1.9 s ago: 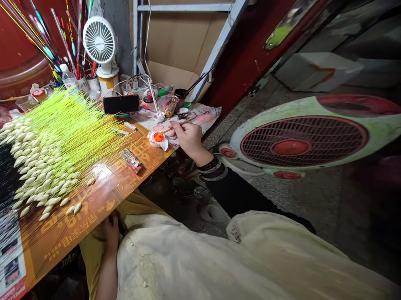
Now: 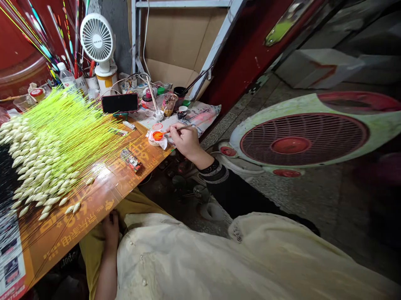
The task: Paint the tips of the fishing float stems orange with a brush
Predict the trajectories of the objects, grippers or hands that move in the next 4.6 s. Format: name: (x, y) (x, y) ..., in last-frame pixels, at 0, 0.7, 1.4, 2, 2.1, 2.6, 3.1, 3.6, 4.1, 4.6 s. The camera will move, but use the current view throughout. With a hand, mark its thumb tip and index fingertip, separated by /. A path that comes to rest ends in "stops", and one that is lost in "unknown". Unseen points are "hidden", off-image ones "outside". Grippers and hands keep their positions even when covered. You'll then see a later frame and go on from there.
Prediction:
thin paintbrush with orange tip: (177, 129) (177, 129) (179, 134) (180, 142) (180, 142) (185, 137) (179, 140) (188, 137) (185, 135) (183, 138)
right hand: (170, 128)/(167, 134) (171, 125)/(168, 131) (175, 132)/(169, 136) (177, 141)/(171, 143) (178, 141)/(172, 143) (182, 135)/(175, 137) (176, 139)/(171, 139) (184, 132)/(177, 137) (184, 129)/(176, 134) (182, 134)/(175, 137)

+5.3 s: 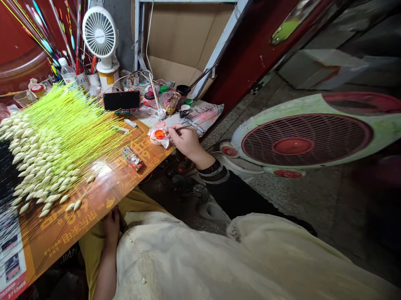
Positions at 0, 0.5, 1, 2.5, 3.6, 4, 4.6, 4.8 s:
thin paintbrush with orange tip: (177, 129) (177, 130) (180, 138) (179, 172) (108, 195) (112, 192) (138, 180) (132, 184)
fishing float with cream body and yellow stem: (78, 205) (78, 205) (78, 205) (78, 205) (59, 246) (54, 259) (75, 225) (74, 227)
left hand: (115, 210)/(117, 208) (116, 210)/(117, 208) (115, 211)/(116, 208) (61, 236)/(58, 228) (25, 293)/(31, 278) outside/(27, 289) (8, 294)/(26, 268) (9, 293)/(25, 270)
right hand: (168, 128)/(166, 133) (169, 128)/(166, 134) (175, 137)/(169, 137) (176, 163)/(171, 159) (113, 206)/(101, 199) (118, 201)/(107, 193) (127, 195)/(127, 170) (128, 199)/(125, 182)

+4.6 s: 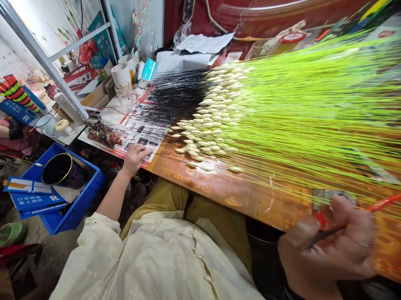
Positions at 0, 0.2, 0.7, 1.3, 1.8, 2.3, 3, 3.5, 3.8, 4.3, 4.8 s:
thin paintbrush with orange tip: (348, 223) (340, 217) (335, 211) (335, 210) (339, 206) (325, 205) outside outside outside outside (395, 252)
fishing float with cream body and yellow stem: (196, 165) (194, 165) (195, 166) (195, 166) (200, 154) stops
left hand: (144, 152)/(152, 151) (144, 152)/(151, 151) (143, 151)/(150, 150) (142, 151)/(150, 151) (136, 149)/(146, 148) (247, 179)/(270, 173) (289, 184)/(302, 178) (288, 182)/(303, 178) (289, 181)/(304, 178) (287, 181)/(298, 178) (285, 181)/(296, 177)
right hand: (281, 208)/(347, 197) (278, 212)/(337, 203) (284, 216)/(332, 201) (290, 215)/(327, 199) (291, 211)/(326, 197) (296, 203)/(346, 190) outside (399, 270)/outside (396, 265)/outside (381, 257)/outside (363, 250)/outside

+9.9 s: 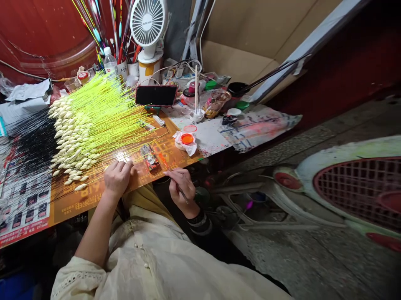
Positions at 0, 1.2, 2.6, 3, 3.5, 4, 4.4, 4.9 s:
thin paintbrush with orange tip: (172, 177) (168, 176) (176, 176) (158, 182) (156, 181) (155, 181) (157, 181) (161, 184)
right hand: (172, 181)/(166, 173) (168, 181)/(162, 173) (174, 181)/(170, 172) (158, 187)/(153, 180) (156, 186)/(152, 177) (156, 186)/(150, 177) (157, 186)/(153, 177) (162, 188)/(157, 181)

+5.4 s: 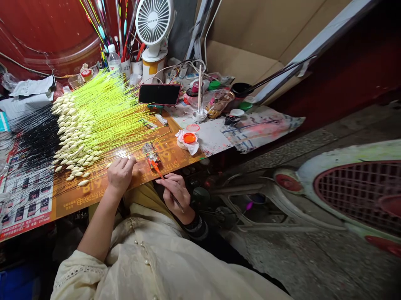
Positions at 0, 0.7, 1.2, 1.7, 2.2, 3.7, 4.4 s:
thin paintbrush with orange tip: (166, 182) (172, 181) (182, 183) (184, 184) (197, 176) (213, 176) (216, 177)
left hand: (134, 161)/(135, 162) (141, 161)/(141, 161) (139, 161)/(140, 161) (139, 160)/(138, 160) (144, 161)/(143, 163) (146, 164)/(149, 166) (148, 165)/(150, 165)
right hand: (165, 188)/(160, 181) (173, 187)/(169, 179) (181, 187)/(175, 181) (181, 186)/(177, 179) (197, 180)/(191, 173) (214, 177)/(202, 171) (219, 179)/(206, 175)

